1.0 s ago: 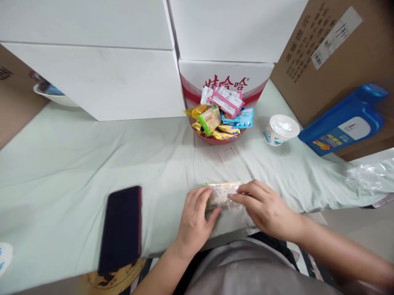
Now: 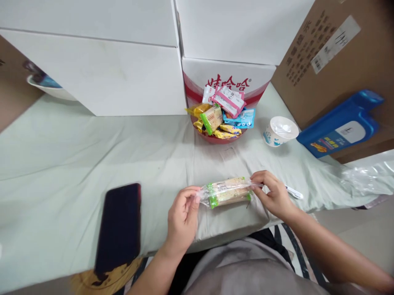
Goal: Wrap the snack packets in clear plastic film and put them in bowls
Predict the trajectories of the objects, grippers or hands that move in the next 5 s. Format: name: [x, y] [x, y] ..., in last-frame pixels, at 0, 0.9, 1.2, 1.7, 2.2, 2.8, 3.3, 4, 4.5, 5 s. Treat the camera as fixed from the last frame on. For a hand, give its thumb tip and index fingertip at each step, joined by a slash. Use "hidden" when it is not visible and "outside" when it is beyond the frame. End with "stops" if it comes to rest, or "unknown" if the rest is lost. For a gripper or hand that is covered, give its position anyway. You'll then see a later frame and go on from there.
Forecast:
green-edged cracker packet: [229, 193] [230, 193] [229, 194] [232, 195] [230, 201] [247, 177] [223, 110] [231, 115] stops
clear plastic film sheet: [223, 193] [219, 196] [215, 196] [223, 190] [230, 213] [235, 208] [235, 204] [231, 198] [226, 201] [218, 182]
left hand: [196, 197]/[198, 196] [192, 185]/[193, 184] [181, 196]/[174, 185] [209, 203]/[215, 205] [222, 252]/[219, 246] [208, 221]/[204, 185] [207, 219]/[201, 184] [195, 216]/[192, 197] [186, 234]/[194, 229] [184, 181]/[179, 174]
right hand: [252, 185]/[252, 185] [275, 177]/[271, 174] [253, 209]/[234, 205] [257, 178]/[241, 173] [245, 192]/[240, 185] [254, 184]/[250, 166] [227, 122]/[227, 101] [253, 191]/[243, 170] [276, 220]/[267, 217] [252, 168]/[250, 162]

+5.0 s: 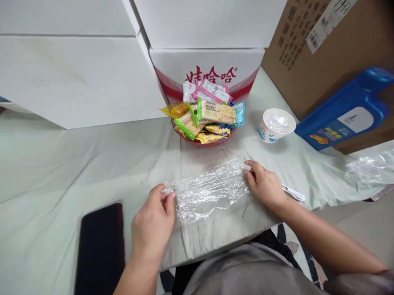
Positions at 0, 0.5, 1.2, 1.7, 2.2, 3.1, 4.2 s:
clear plastic film sheet: [209, 191] [204, 191] [203, 193] [206, 193] [210, 202] [213, 204] [220, 204]
left hand: [170, 194]/[165, 187] [168, 197]/[161, 193] [192, 221]/[201, 210] [202, 212]/[202, 198] [203, 238]/[200, 219] [171, 220]/[172, 216] [192, 215]/[191, 198]
right hand: [246, 170]/[244, 163] [240, 168]/[241, 160] [238, 170]/[241, 162] [226, 190]/[222, 181] [248, 230]/[234, 190] [257, 194]/[251, 193] [256, 192]/[260, 193]

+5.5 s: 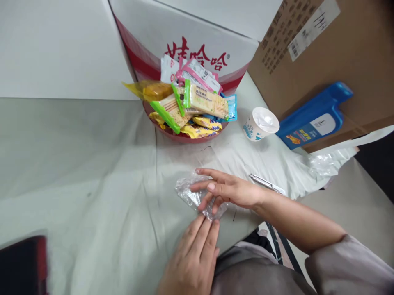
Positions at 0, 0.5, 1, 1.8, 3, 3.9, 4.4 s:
clear plastic film sheet: [200, 195] [200, 197] [199, 201] [209, 210] [202, 192] [242, 145] hidden
left hand: [212, 246]/[218, 223] [214, 247]/[218, 225] [210, 247]/[217, 231] [201, 246]/[214, 233] [198, 238]/[204, 212] [204, 236]/[206, 222] [207, 238]/[210, 225]
right hand: [206, 185]/[195, 171] [201, 194]/[192, 172] [199, 201]/[186, 188] [228, 259]/[216, 232] [199, 183]/[203, 182] [250, 154]/[238, 147] [261, 125]/[263, 115]

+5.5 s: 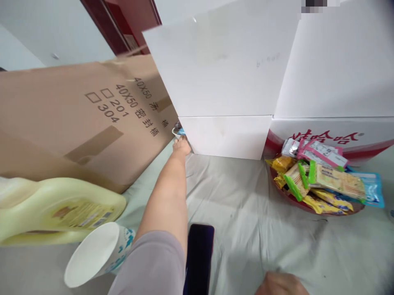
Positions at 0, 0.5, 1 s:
white square bowl: [179, 132] [177, 135] [177, 167]
left hand: [190, 145]/[186, 138] [188, 144]/[182, 139] [180, 182]/[175, 181]

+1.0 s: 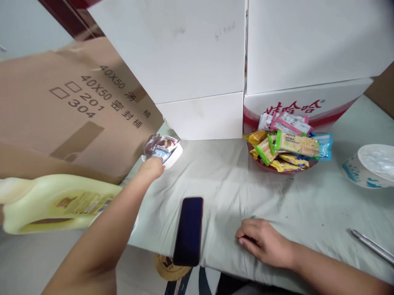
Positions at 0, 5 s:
green-edged cracker packet: [297, 144] outside
red bowl of snack packets: [284, 150] [384, 135]
white square bowl: [164, 153] [178, 168]
right hand: [243, 239]/[239, 244] outside

